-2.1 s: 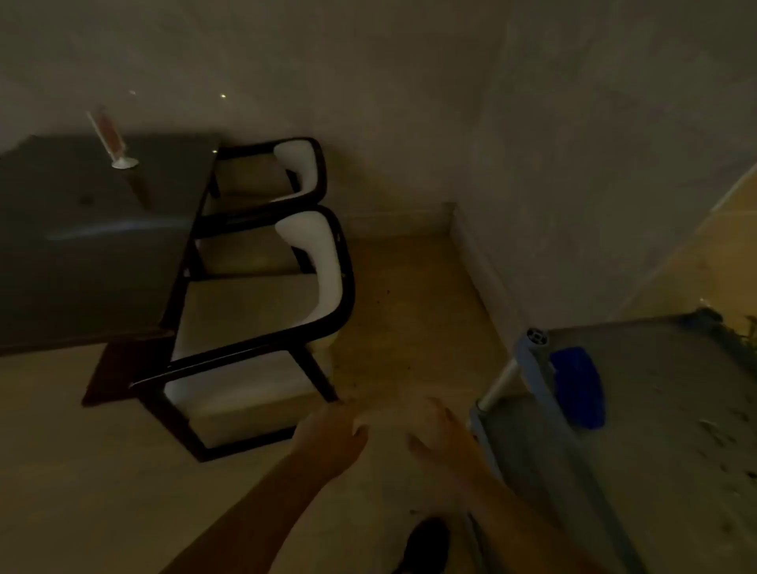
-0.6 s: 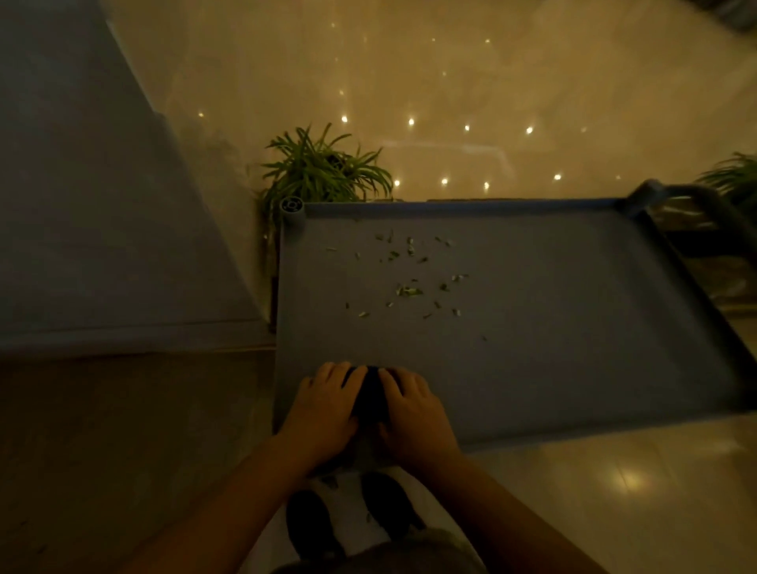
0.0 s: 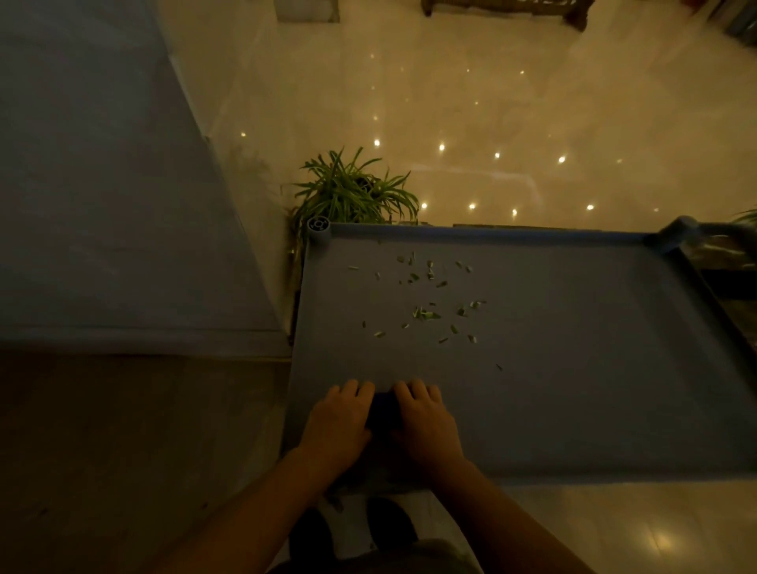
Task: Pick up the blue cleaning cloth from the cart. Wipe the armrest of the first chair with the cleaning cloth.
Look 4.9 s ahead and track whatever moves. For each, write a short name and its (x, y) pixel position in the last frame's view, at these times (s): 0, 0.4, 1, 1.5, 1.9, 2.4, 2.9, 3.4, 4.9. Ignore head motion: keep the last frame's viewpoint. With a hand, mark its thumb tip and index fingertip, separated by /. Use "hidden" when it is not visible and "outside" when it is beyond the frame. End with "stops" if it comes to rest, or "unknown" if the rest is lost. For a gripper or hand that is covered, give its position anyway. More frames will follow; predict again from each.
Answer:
blue cleaning cloth: (383, 413) (364, 408) outside outside outside outside outside outside outside
left hand: (371, 414)/(369, 394) (344, 420)/(336, 396) outside outside outside outside outside outside outside
right hand: (389, 418)/(394, 393) (369, 409)/(374, 394) outside outside outside outside outside outside outside

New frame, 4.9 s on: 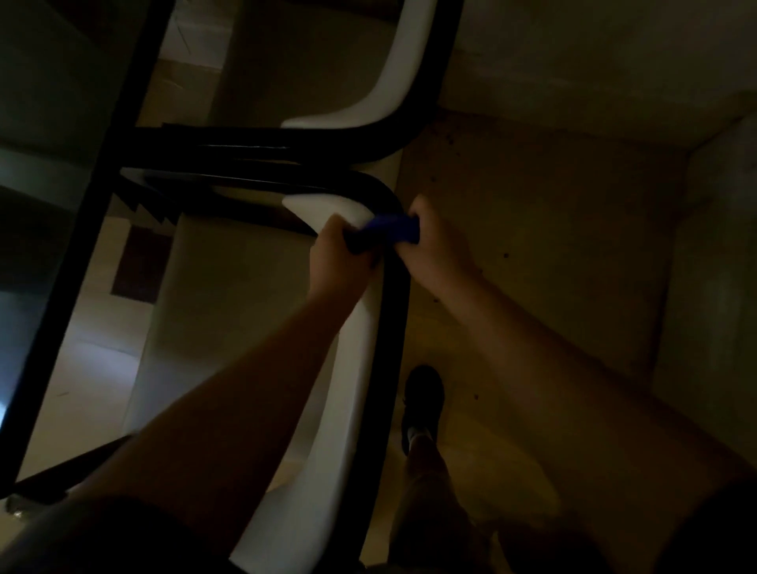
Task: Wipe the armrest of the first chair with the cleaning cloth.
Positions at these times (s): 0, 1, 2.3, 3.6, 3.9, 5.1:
blue cleaning cloth: (383, 232) outside (386, 337) (347, 496) outside (364, 561)
left hand: (374, 249)/(360, 241) (294, 570)/(283, 568) (363, 339)/(352, 329) (319, 510)/(317, 491) outside (334, 565)/(323, 568)
right hand: (393, 238)/(404, 223) outside (388, 347)/(408, 344) (348, 511)/(377, 488) outside (389, 565)/(403, 556)

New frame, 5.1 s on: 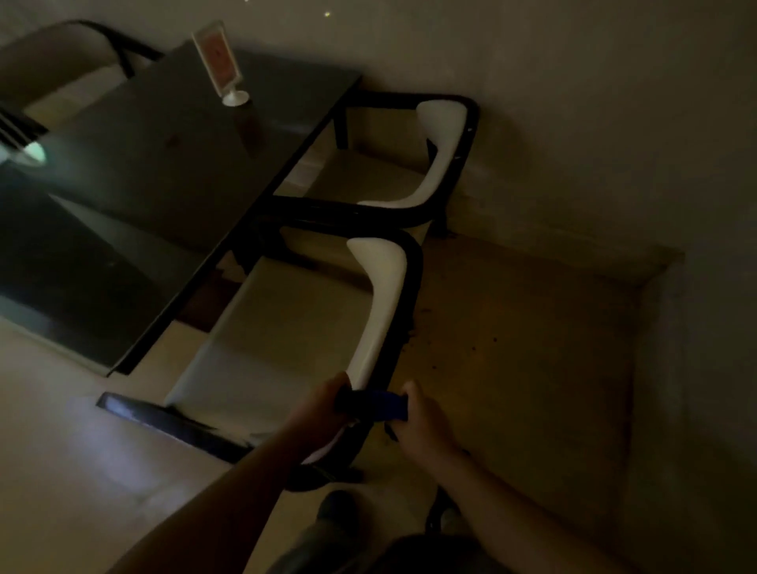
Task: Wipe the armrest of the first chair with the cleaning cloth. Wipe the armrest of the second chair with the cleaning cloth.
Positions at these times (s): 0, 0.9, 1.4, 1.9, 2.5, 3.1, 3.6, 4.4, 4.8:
blue cleaning cloth: (374, 406) (314, 460) (341, 534) (344, 504) (344, 486) (438, 374) (507, 299) (459, 181) (465, 168)
left hand: (354, 409)/(349, 403) (297, 457)/(301, 451) (319, 540)/(320, 523) (323, 510)/(327, 471) (323, 486)/(329, 473) (410, 377)/(414, 370) (477, 289)/(481, 283) (445, 179)/(438, 172) (452, 164)/(448, 160)
right hand: (388, 416)/(398, 404) (323, 458)/(325, 450) (350, 539)/(357, 516) (351, 516)/(362, 503) (350, 494)/(360, 487) (452, 378)/(457, 361) (516, 300)/(522, 292) (459, 185)/(468, 184) (464, 170)/(474, 172)

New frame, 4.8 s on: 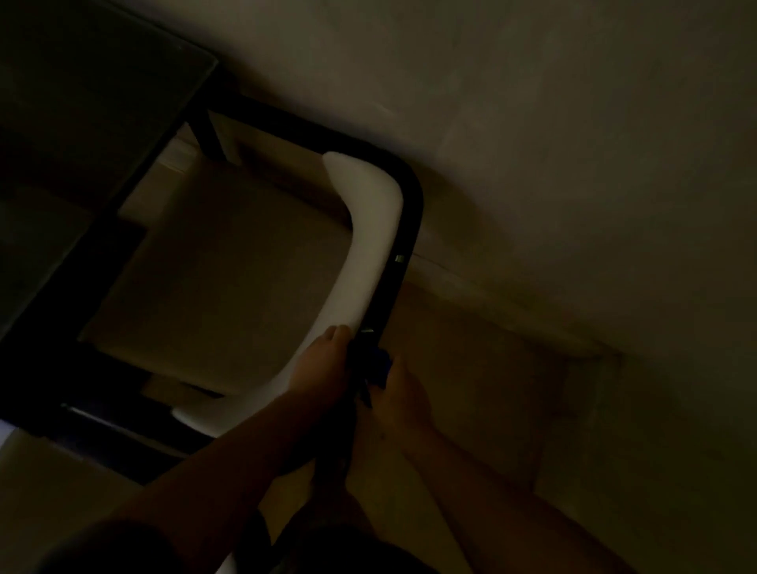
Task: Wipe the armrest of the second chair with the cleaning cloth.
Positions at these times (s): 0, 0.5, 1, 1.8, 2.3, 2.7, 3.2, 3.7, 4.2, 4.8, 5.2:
blue cleaning cloth: (370, 366) (419, 242) (423, 165) (356, 389) (338, 433) (376, 342) (416, 234) (398, 160) (403, 161) (393, 296) (367, 414)
left hand: (349, 360)/(344, 349) (397, 241)/(392, 221) (396, 165)/(392, 156) (336, 387)/(331, 378) (306, 428)/(306, 420) (358, 343)/(348, 332) (392, 231)/(388, 227) (376, 159)/(375, 156) (383, 154)/(384, 149) (376, 298)/(368, 289) (334, 420)/(330, 407)
right hand: (367, 375)/(388, 358) (416, 254)/(433, 242) (426, 179)/(439, 172) (357, 401)/(384, 363) (342, 441)/(360, 398) (381, 348)/(401, 327) (416, 238)/(430, 228) (406, 167)/(420, 151) (409, 173)/(415, 154) (406, 299)/(402, 277) (393, 410)/(392, 399)

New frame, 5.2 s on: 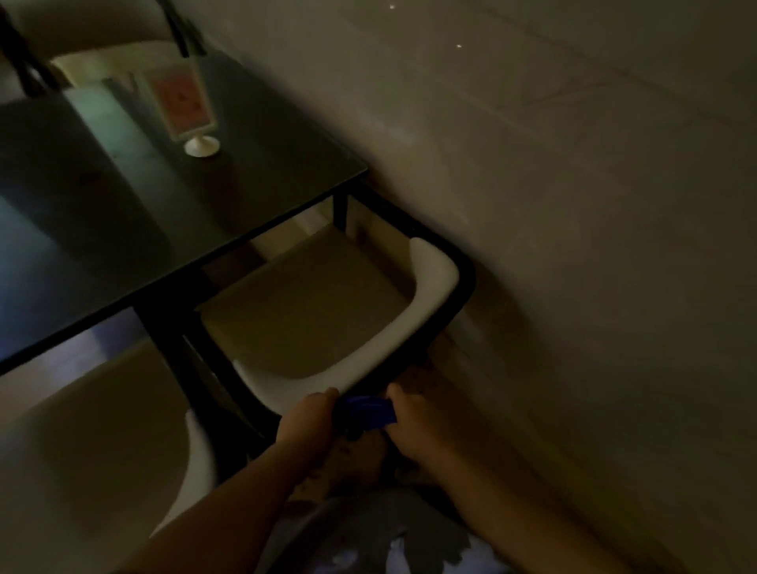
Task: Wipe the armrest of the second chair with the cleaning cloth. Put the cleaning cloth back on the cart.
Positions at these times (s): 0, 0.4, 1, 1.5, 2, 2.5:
blue cleaning cloth: (364, 414) (310, 491) outside hidden hidden hidden
left hand: (338, 411)/(339, 401) (283, 508)/(279, 496) outside unknown
right hand: (385, 413)/(388, 407) (334, 476)/(332, 465) outside unknown

